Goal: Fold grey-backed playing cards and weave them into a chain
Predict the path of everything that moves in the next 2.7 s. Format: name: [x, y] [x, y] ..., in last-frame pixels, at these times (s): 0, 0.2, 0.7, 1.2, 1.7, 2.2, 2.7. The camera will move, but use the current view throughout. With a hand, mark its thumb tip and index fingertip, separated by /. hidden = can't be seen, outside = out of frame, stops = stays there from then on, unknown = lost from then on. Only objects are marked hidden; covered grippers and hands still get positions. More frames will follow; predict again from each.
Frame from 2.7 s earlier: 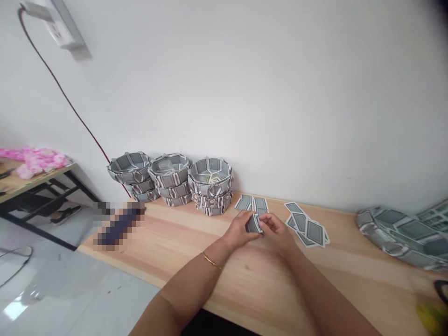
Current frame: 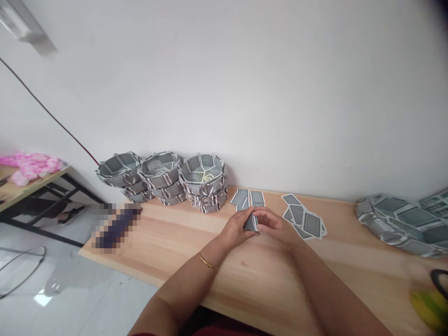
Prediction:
left hand: [258, 236]/[255, 208] [259, 238]/[258, 210] [261, 238]/[261, 214] [261, 238]/[260, 213] stops
right hand: [259, 227]/[255, 217] [258, 221]/[258, 216] [258, 218]/[263, 218] [259, 220]/[263, 218] [259, 222]/[264, 221] [260, 227]/[263, 225] [259, 229]/[260, 228]

